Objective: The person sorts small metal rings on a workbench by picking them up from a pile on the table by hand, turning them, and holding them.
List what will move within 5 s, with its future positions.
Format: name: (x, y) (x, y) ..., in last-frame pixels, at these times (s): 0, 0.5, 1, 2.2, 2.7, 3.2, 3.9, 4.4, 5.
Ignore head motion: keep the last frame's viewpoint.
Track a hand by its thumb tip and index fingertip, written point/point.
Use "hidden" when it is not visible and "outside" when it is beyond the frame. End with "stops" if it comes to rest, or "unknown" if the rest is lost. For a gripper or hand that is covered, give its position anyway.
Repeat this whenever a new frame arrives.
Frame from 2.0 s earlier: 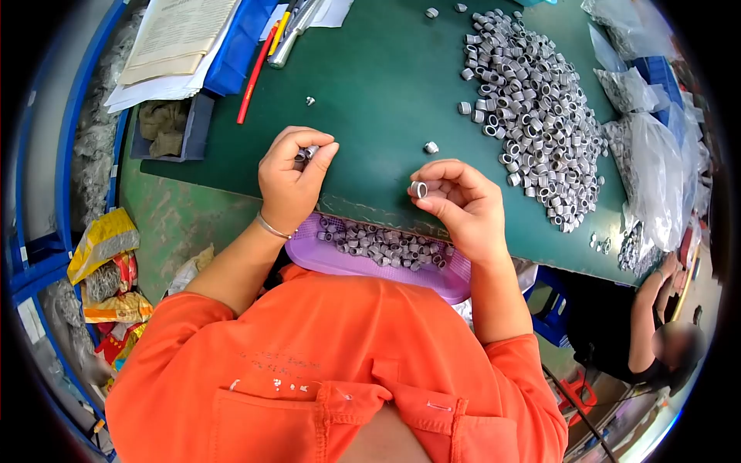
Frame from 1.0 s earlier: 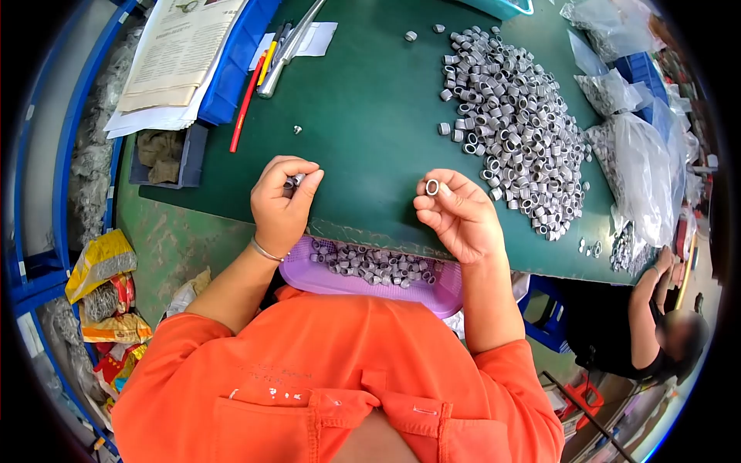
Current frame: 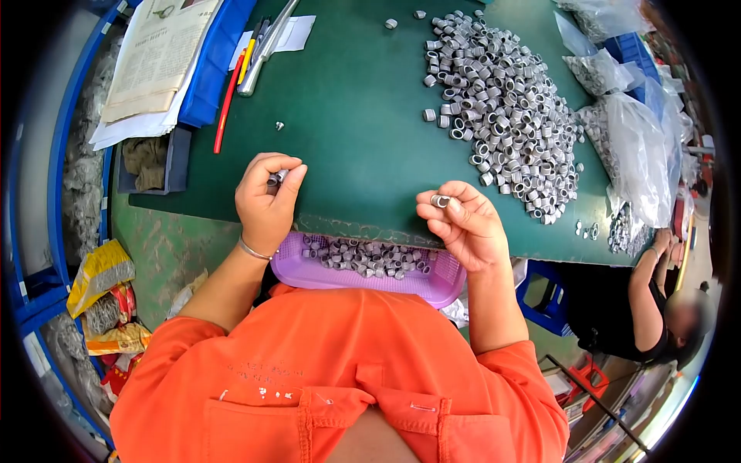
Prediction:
right hand: (454, 200)/(443, 186) (392, 250)/(394, 239) (462, 1)/(471, 5) (348, 63)/(352, 41) (350, 95)/(357, 82) (394, 192)/(394, 153) (511, 35)/(517, 32) (615, 67)/(614, 70) (471, 19)/(467, 10)

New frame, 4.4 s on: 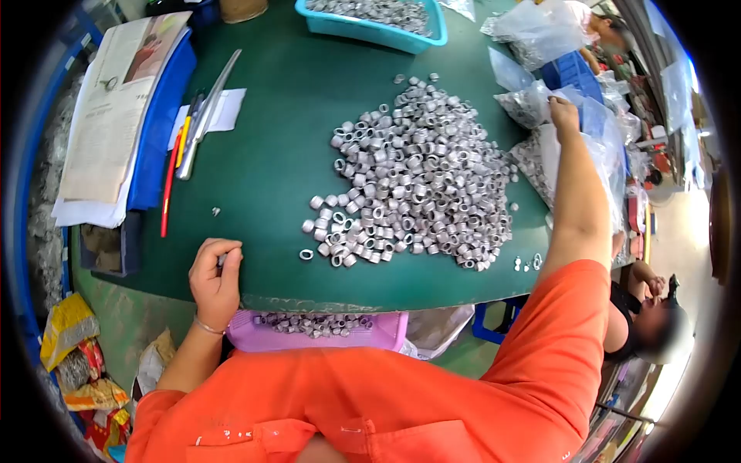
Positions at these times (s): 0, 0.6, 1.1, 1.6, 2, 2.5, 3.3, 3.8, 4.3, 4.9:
handful of small metal rings: (221, 260) (220, 260) (220, 263) (221, 259) (221, 260) (222, 262) (299, 305) (284, 292) (271, 280) (260, 276)
small metal ring: (399, 79) (393, 73) (422, 135) hidden hidden hidden hidden hidden hidden hidden
left hand: (235, 250)/(235, 248) (235, 249)/(234, 246) (238, 250)/(235, 248) (235, 249)/(235, 245) (236, 250)/(237, 246) (237, 252)/(237, 247) (300, 274)/(322, 280) (293, 274)/(299, 270) (295, 278)/(298, 275) (279, 272)/(283, 268)
right hand: (550, 96)/(550, 98) (396, 78)/(393, 68) (423, 144)/(422, 120) (542, 92)/(547, 99) (362, 261)/(350, 236) (337, 213)/(342, 212) (311, 315)/(317, 299) (305, 279)/(300, 253) (385, 250)/(393, 232) (372, 274)/(371, 261)

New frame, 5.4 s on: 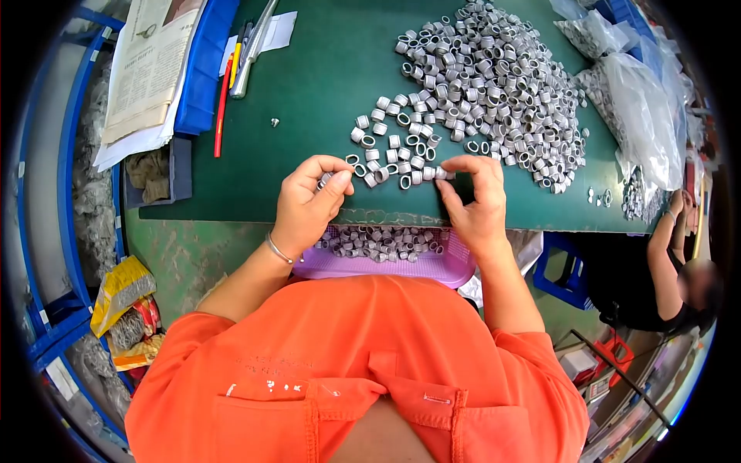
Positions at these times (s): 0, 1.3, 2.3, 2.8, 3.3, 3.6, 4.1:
handful of small metal rings: (324, 181) (323, 182) (322, 180) (322, 180) (322, 181) (368, 236) (310, 188)
small metal ring: (441, 172) (451, 182) (453, 179) (445, 197) (447, 203) hidden hidden
small metal ring: (428, 174) (428, 174) (428, 174) (428, 174) (428, 174) (428, 174) (434, 188)
left hand: (346, 175)/(350, 171) (344, 175)/(349, 171) (342, 178)/(332, 168) (341, 177)/(331, 167) (338, 176)/(331, 166) (376, 201)/(395, 220) (311, 147)/(320, 167)
right hand: (445, 184)/(451, 162) (453, 195)/(487, 163) (449, 186)/(455, 165) (460, 195)/(441, 192) (458, 202)/(445, 194) (402, 234)/(403, 221) (428, 198)/(432, 173)

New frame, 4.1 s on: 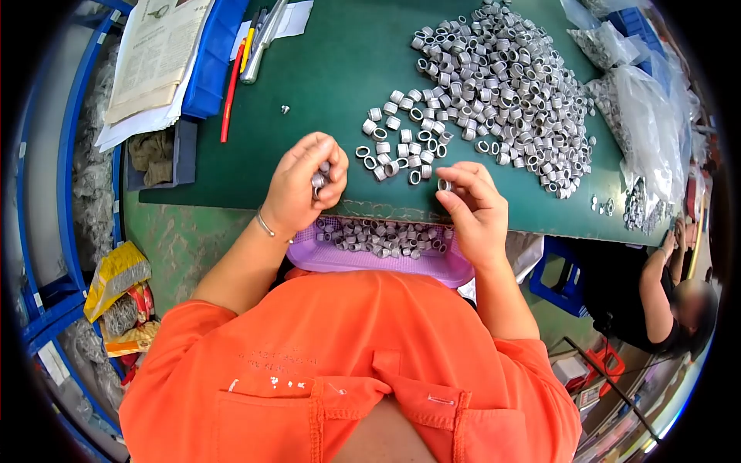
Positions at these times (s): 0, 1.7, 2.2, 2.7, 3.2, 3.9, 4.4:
small metal ring: (426, 171) (436, 179) (442, 192) (452, 211) hidden hidden hidden
small metal ring: (426, 156) (426, 156) (426, 156) (426, 156) (426, 156) (426, 156) (424, 176)
right hand: (438, 195)/(443, 169) (434, 189)/(440, 172) (455, 190)/(442, 179) (458, 196)/(442, 202) (425, 191)/(432, 174) (438, 182)/(429, 172) (428, 191)/(452, 154)

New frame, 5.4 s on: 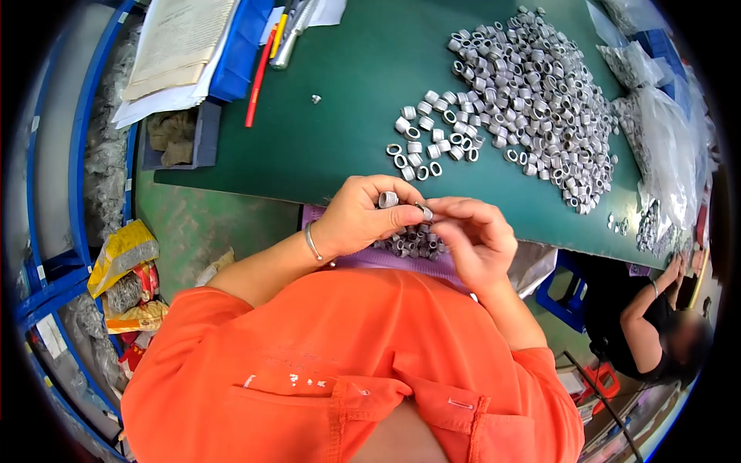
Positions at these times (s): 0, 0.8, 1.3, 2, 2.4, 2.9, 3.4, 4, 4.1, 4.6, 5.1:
handful of small metal rings: (388, 200) (389, 203) (381, 219) (384, 206) (364, 212) (376, 209) (362, 198) (365, 195) (372, 204) (358, 194) (333, 167)
small metal ring: (435, 169) (432, 205) (424, 220) hidden hidden hidden hidden hidden hidden hidden hidden
small metal ring: (423, 172) (423, 172) (423, 172) (430, 205) hidden hidden hidden hidden hidden hidden hidden
small metal ring: (408, 172) (408, 172) (408, 172) (408, 172) (406, 172) (415, 206) (417, 219) hidden hidden hidden hidden
small metal ring: (415, 160) (415, 160) (415, 160) (415, 160) (415, 160) (415, 160) (415, 160) (421, 192) (420, 200) (428, 209) hidden
left hand: (419, 213)/(418, 208) (419, 211)/(419, 204) (409, 219)/(414, 210) (414, 214)/(410, 209) (397, 222)/(400, 206) (407, 217)/(411, 199) (389, 201)/(392, 191) (389, 195)/(389, 188) (397, 203)/(398, 196) (388, 196)/(387, 190) (363, 159)/(360, 157)
right hand: (436, 224)/(448, 210) (433, 215)/(459, 186) (430, 228)/(434, 220) (430, 216)/(433, 196) (417, 186)/(424, 176) (429, 201)/(420, 199) (427, 224)/(429, 214) (413, 201)/(429, 189) (408, 216)/(431, 206) (422, 223)/(428, 190) (428, 212)/(423, 202)

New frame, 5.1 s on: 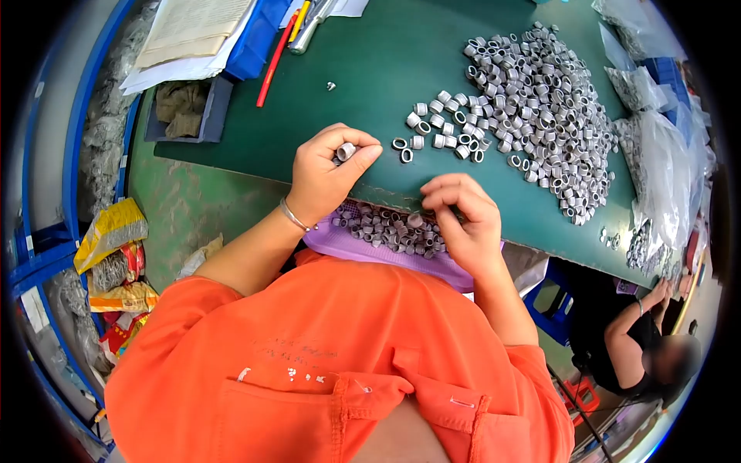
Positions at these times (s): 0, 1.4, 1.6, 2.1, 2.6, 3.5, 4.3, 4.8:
handful of small metal rings: (344, 153) (343, 154) (342, 154) (343, 154) (344, 154) (333, 145) (380, 204) (358, 177)
small metal ring: (406, 155) (419, 171) (432, 182) hidden hidden hidden hidden hidden
small metal ring: (417, 142) (417, 142) (417, 142) (430, 164) (443, 188) hidden hidden hidden
small metal ring: hidden hidden hidden hidden (436, 139) (442, 201) (422, 216) hidden
right hand: (432, 207)/(430, 196) (418, 176)/(418, 158) (432, 188)/(432, 171) (429, 152)/(419, 136) (443, 189)/(442, 179) (444, 211)/(447, 189) (420, 225)/(436, 202) (479, 175)/(485, 161)

